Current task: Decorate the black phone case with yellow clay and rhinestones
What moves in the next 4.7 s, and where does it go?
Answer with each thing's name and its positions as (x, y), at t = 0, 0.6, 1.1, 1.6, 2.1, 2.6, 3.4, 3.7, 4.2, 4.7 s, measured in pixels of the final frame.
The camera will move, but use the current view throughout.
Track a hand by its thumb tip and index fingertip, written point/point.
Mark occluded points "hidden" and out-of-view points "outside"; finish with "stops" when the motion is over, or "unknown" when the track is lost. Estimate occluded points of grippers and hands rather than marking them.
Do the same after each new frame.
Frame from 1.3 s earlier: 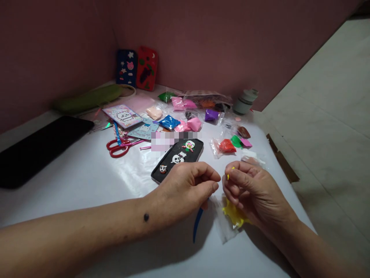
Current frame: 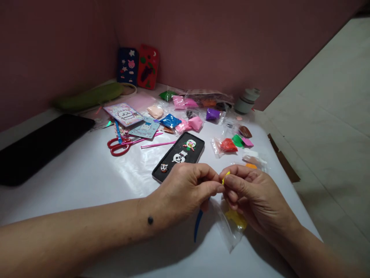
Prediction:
left hand: (224, 186)/(222, 193) (224, 189)/(224, 196) (224, 187)/(223, 196) (223, 185)/(222, 195) (224, 182)/(219, 194) (226, 185)/(224, 192) (226, 171)/(219, 192) (226, 180)/(219, 195) (225, 178)/(215, 199) (224, 184)/(218, 199)
right hand: (222, 174)/(221, 180) (222, 174)/(219, 176) (223, 175)/(219, 175) (222, 174)/(221, 174) (222, 176)/(220, 173) (224, 174)/(221, 172) (226, 171)/(221, 170) (224, 173)/(220, 172) (225, 171)/(219, 173) (228, 168)/(218, 169)

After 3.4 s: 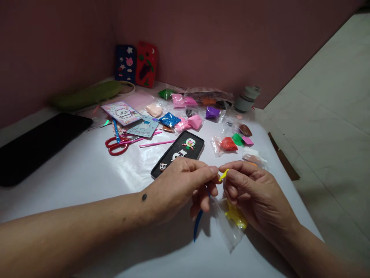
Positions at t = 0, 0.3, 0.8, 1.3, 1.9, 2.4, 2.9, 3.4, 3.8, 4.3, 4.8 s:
left hand: (225, 170)/(219, 191) (225, 179)/(219, 195) (225, 177)/(214, 198) (224, 183)/(217, 198) (225, 184)/(220, 198) (224, 182)/(218, 198) (224, 177)/(214, 196) (225, 179)/(219, 195) (227, 176)/(214, 194) (225, 183)/(220, 192) (222, 186)/(218, 187)
right hand: (226, 170)/(221, 169) (224, 172)/(219, 171) (225, 170)/(219, 172) (228, 166)/(218, 167) (222, 171)/(223, 178) (222, 172)/(221, 175) (224, 169)/(221, 174) (223, 170)/(221, 175) (224, 170)/(220, 174) stops

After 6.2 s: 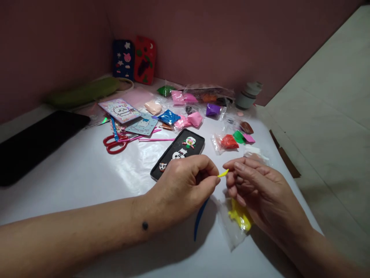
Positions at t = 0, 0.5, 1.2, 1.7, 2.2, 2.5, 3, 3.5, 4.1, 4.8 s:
left hand: (213, 178)/(215, 185) (213, 177)/(215, 182) (211, 178)/(215, 177) (215, 176)/(215, 180) (214, 179)/(214, 181) (220, 180)/(224, 185) (214, 177)/(216, 182) (215, 177)/(217, 184) (224, 174)/(219, 189) (222, 169)/(218, 189)
right hand: (233, 161)/(225, 165) (220, 174)/(223, 180) (222, 171)/(226, 180) (221, 171)/(227, 182) (223, 169)/(227, 179) (223, 168)/(224, 174) (223, 170)/(225, 178) (222, 171)/(224, 179) (225, 170)/(224, 171) (224, 169)/(223, 171)

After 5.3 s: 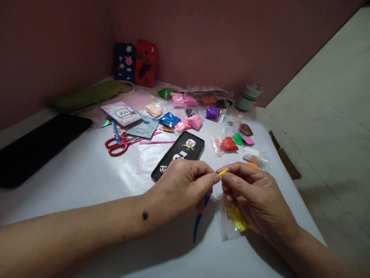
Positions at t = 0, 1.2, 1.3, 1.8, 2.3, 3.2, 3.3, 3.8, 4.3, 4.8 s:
small yellow clay piece: (223, 172) (218, 175) (218, 176) (217, 174) (218, 176) (168, 135) (169, 136) (166, 138) (166, 140) (177, 137)
blue plastic sculpting tool: (198, 218) (198, 218) (198, 218) (198, 218) (198, 218) (198, 218) (198, 212) (191, 201) stops
left hand: (220, 175)/(217, 193) (210, 178)/(214, 183) (210, 178)/(214, 182) (212, 178)/(215, 182) (212, 180)/(215, 184) (171, 141)/(168, 142) (170, 143)/(167, 144) (170, 142)/(165, 145) (170, 144)/(166, 148) (170, 140)/(173, 145)
right hand: (221, 174)/(221, 175) (219, 173)/(221, 184) (220, 173)/(221, 185) (222, 170)/(220, 181) (222, 171)/(219, 175) (224, 161)/(219, 160) (216, 161)/(213, 160) (205, 157)/(203, 158) (195, 156)/(190, 149) (195, 154)/(193, 145)

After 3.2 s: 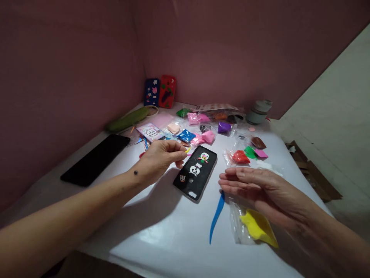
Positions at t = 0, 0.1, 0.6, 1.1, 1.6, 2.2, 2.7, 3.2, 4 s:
small yellow clay piece: (188, 151) (188, 151) (186, 153) (186, 154) (195, 152) (202, 141) (206, 158) (206, 156) (196, 140)
black phone case with charms: (195, 172) (195, 172) (195, 172) (196, 172) (198, 167) (204, 157) (210, 152) (208, 152) (200, 162)
blue plastic sculpting tool: (216, 216) (213, 214) (207, 206) stops
left hand: (190, 155)/(188, 156) (189, 156)/(187, 157) (190, 156)/(185, 158) (189, 157)/(186, 161) (190, 155)/(193, 158) (198, 146)/(201, 148) (199, 160)/(202, 163) (199, 159)/(203, 163) (192, 144)/(195, 146)
right hand: (234, 173)/(230, 171) (227, 172)/(224, 171) (218, 169)/(216, 169) (210, 167)/(205, 161) (209, 166)/(208, 158) (215, 161)/(215, 150) (217, 162)/(218, 147) (216, 163)/(216, 149) (211, 171)/(209, 155)

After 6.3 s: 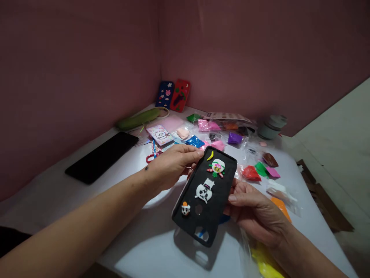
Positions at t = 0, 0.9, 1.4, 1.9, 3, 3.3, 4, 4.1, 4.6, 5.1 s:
small yellow clay piece: (211, 155) (221, 184) (222, 187) (223, 191) (222, 191) (221, 192) (220, 194) stops
black phone case with charms: (205, 195) (206, 226) (203, 224) (203, 225) (202, 225) (202, 225) (201, 224) (201, 225) (200, 224) (198, 229)
left hand: (210, 153)/(208, 162) (221, 181)/(219, 187) (213, 187)/(216, 185) (215, 192)/(222, 192) (217, 192)/(220, 193) (217, 192)/(220, 193) (210, 189)/(219, 186) (208, 186)/(217, 183) (209, 181)/(212, 180) (215, 185)/(214, 190)
right hand: (228, 202)/(215, 175) (228, 184)/(222, 182) (224, 189)/(218, 183) (224, 198)/(218, 189) (220, 198)/(214, 189) (222, 191)/(218, 192) (223, 193)/(218, 192) (222, 194)/(218, 193) (224, 198)/(219, 193) (225, 200)/(220, 195)

